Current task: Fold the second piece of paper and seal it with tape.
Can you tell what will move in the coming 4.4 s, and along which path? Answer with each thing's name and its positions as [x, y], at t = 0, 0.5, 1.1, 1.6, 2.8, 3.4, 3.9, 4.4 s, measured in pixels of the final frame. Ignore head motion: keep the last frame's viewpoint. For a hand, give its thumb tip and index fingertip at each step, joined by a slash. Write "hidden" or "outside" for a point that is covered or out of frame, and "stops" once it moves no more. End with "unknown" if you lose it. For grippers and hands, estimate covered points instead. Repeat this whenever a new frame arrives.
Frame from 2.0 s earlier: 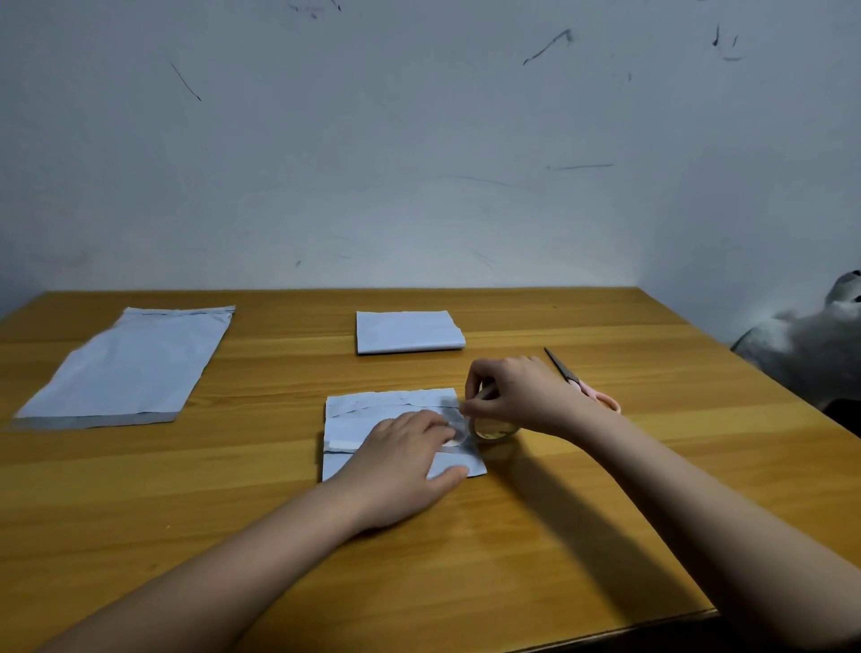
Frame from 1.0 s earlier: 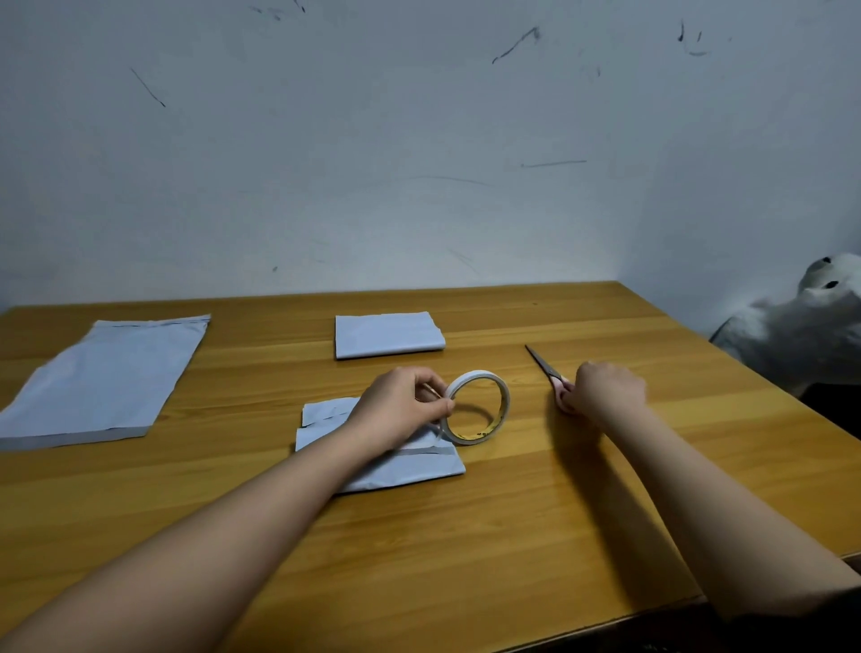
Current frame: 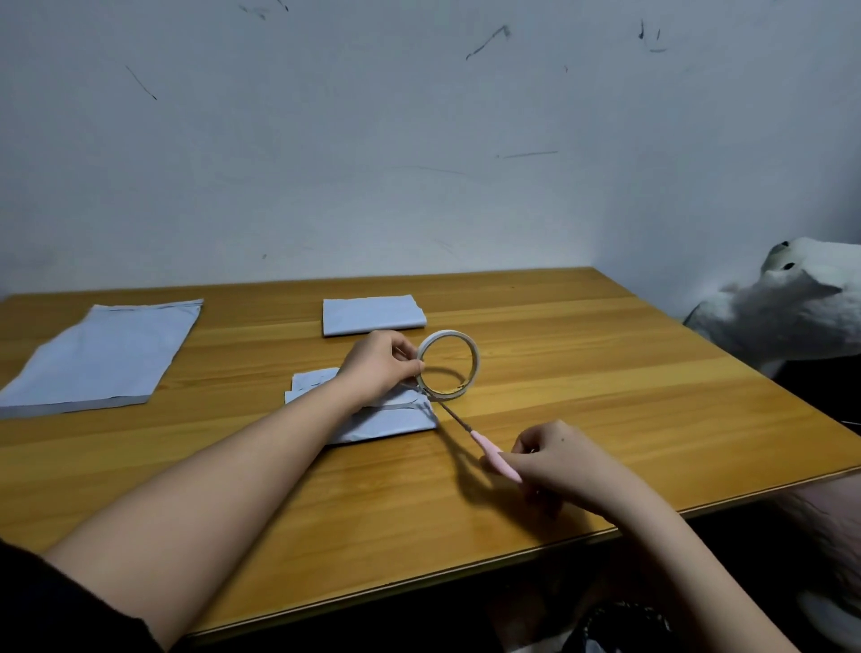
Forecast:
roll of white tape: [447, 365] [452, 361] [451, 360] [450, 352] [422, 333] [464, 332] [473, 335] [477, 339]
pink-handled scissors: [480, 442] [461, 438] [459, 435] [462, 434] [496, 398] [519, 361] [518, 346] [514, 345]
left hand: [423, 368]/[419, 364] [426, 363]/[423, 359] [425, 362]/[422, 357] [424, 356]/[420, 352] [402, 342]/[401, 345] [442, 333]/[439, 334] [454, 330]/[445, 322] [452, 334]/[451, 332]
right hand: [481, 453]/[517, 479] [460, 449]/[485, 474] [456, 442]/[484, 472] [458, 442]/[486, 469] [502, 410]/[524, 425] [528, 368]/[544, 375] [522, 343]/[542, 352] [515, 339]/[525, 337]

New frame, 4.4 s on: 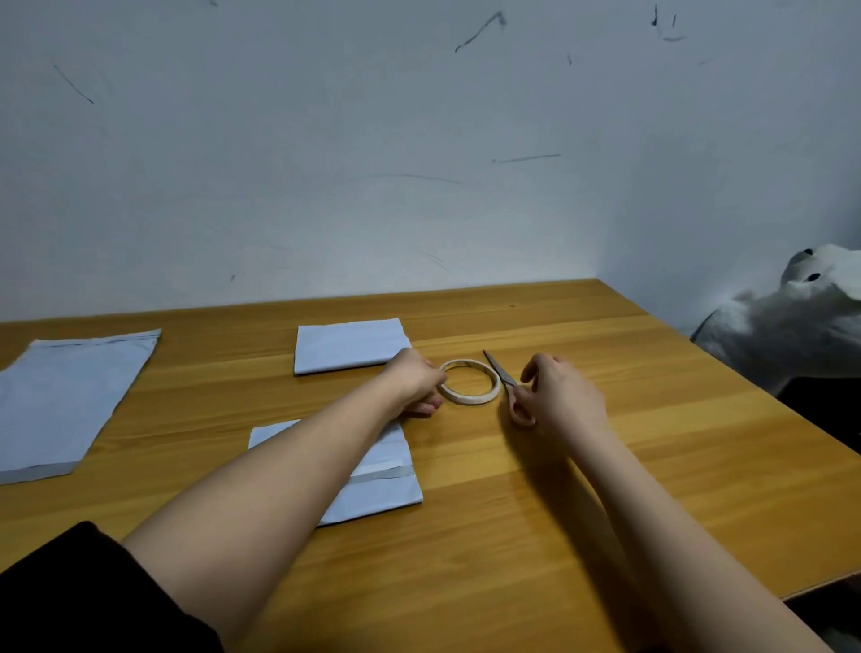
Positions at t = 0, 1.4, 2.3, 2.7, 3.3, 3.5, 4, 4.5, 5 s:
folded white paper: [355, 474] [355, 474] [335, 467] stops
pink-handled scissors: [513, 389] [463, 419] stops
left hand: [440, 375]/[439, 371] [269, 444]/[267, 441] [242, 476]/[221, 462] [238, 459]/[242, 490] [243, 476]/[240, 482] [244, 478]/[250, 490] [241, 475]/[235, 489] stops
right hand: [514, 380]/[525, 376] [346, 427]/[342, 422] [248, 488]/[255, 478] [236, 464]/[262, 464] [259, 466]/[266, 464] [267, 473]/[265, 462] [238, 471]/[255, 476] [246, 471]/[256, 476] [245, 473]/[260, 475]

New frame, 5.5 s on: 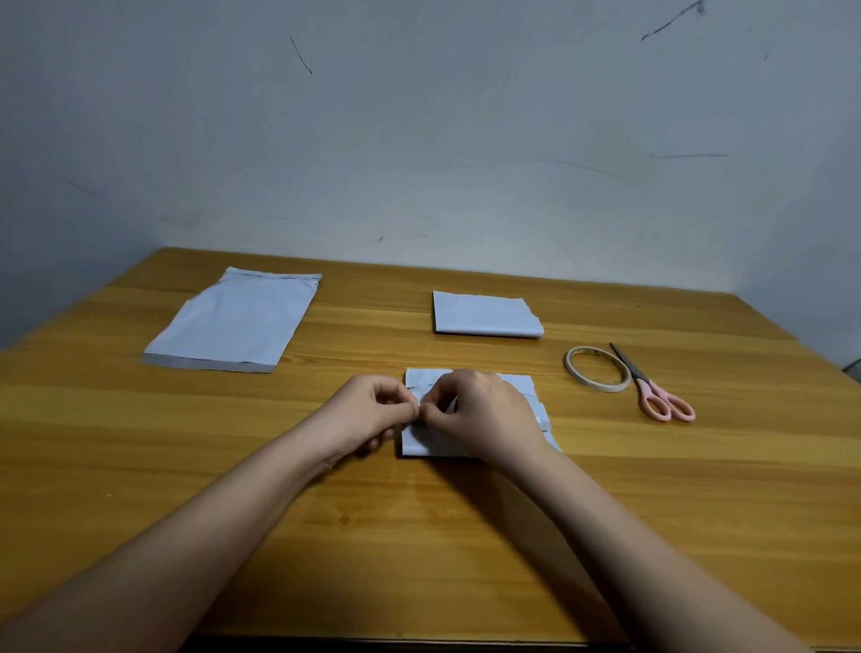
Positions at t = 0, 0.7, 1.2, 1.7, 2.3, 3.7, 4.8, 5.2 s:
thin white tape backing strip: hidden [443, 392] [501, 375] [542, 395] [603, 407] [681, 433] outside outside
left hand: [416, 406]/[420, 415] [414, 408]/[415, 414] [416, 417]/[408, 421] [412, 416]/[399, 419] [406, 410]/[399, 418] [617, 401]/[613, 393] outside outside
right hand: [423, 400]/[428, 407] [445, 389]/[449, 398] [520, 366]/[513, 365] [568, 361]/[560, 368] [654, 363]/[646, 368] [690, 357]/[683, 365] outside outside

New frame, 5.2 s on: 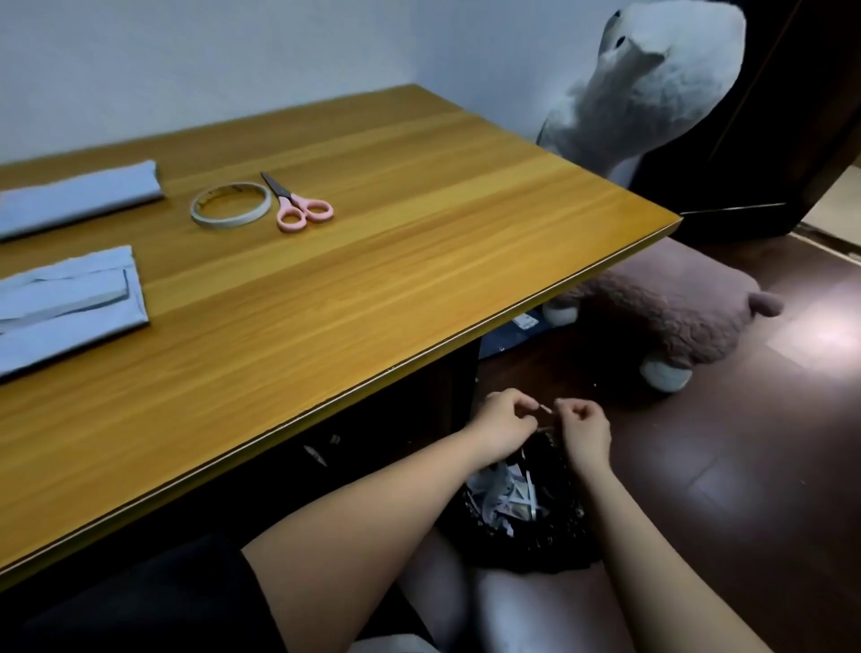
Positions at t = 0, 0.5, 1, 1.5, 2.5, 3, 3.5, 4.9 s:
folded white paper: [56, 310] [56, 310] [56, 310] [56, 310] [14, 331] [26, 331] [74, 321] [91, 336]
left hand: [532, 414]/[536, 405] [499, 435]/[502, 428] [535, 393]/[540, 408] [406, 209]/[402, 222] outside outside outside outside
right hand: [560, 401]/[556, 405] [518, 452]/[512, 454] [603, 357]/[582, 361] [451, 103]/[424, 134] outside outside [62, 244]/[103, 246] [85, 239]/[93, 244]

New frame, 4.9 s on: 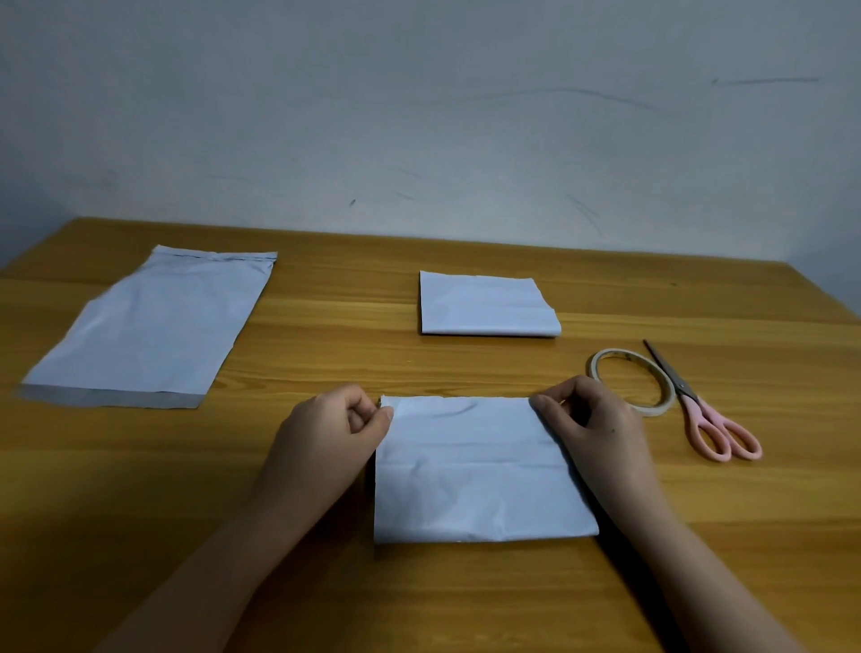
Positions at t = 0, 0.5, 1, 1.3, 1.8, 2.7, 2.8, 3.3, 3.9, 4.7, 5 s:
folded white paper: [478, 469] [475, 464] [473, 464] [473, 464] [473, 465] [471, 463] [471, 463] [471, 461] [472, 461] [460, 470] [459, 468]
left hand: [389, 402]/[371, 427] [390, 393]/[371, 419] [387, 398]/[367, 422] [385, 401]/[364, 427] [392, 399]/[367, 427] [378, 395]/[391, 383] [425, 428]/[439, 379] [463, 461]/[450, 381] [387, 474]/[397, 387] [390, 467]/[401, 397] [389, 468]/[401, 398]
right hand: [534, 397]/[542, 408] [532, 387]/[539, 399] [529, 395]/[534, 403] [528, 397]/[536, 405] [531, 400]/[541, 410] [538, 398]/[552, 408] [540, 397]/[552, 407] [554, 384]/[561, 384] [374, 443]/[379, 394] [438, 466]/[483, 386] [451, 449]/[522, 388]

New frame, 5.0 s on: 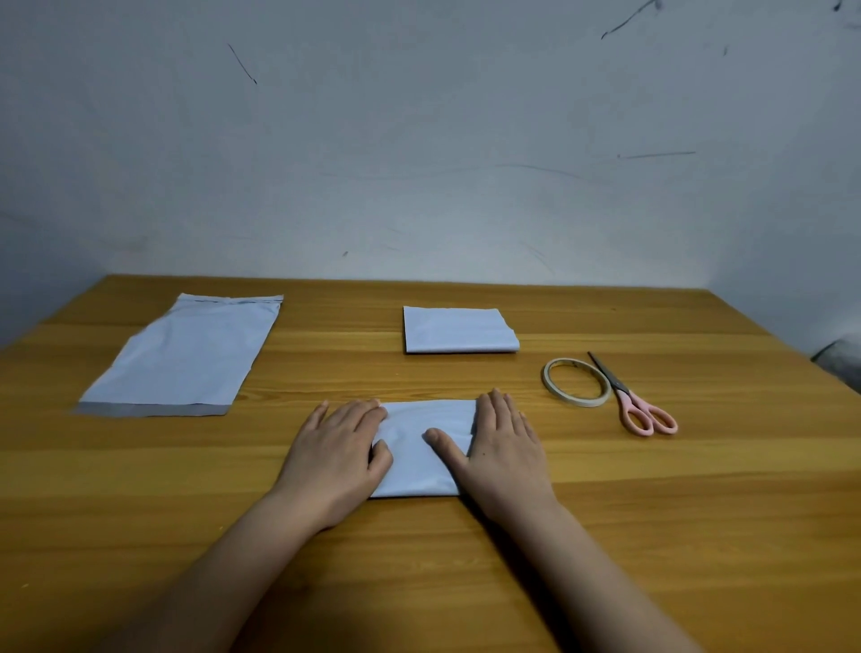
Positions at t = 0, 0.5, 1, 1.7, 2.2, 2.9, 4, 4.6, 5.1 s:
folded white paper: [439, 448] [451, 446] [449, 444] [441, 449] [441, 446] [450, 444] [417, 399] [360, 347] [337, 309]
left hand: [383, 437]/[390, 398] [369, 426]/[380, 389] [369, 436]/[383, 390] [406, 431]/[381, 391] [397, 420]/[362, 385] [402, 404]/[394, 381] [401, 396]/[396, 381] [338, 350]/[332, 344] [309, 309]/[303, 297]
right hand: [430, 428]/[486, 386] [396, 414]/[422, 376] [384, 433]/[390, 404] [441, 427]/[482, 385] [445, 425]/[489, 383] [477, 414]/[481, 388] [442, 364]/[441, 370] [381, 348]/[392, 342] [361, 318]/[383, 313]

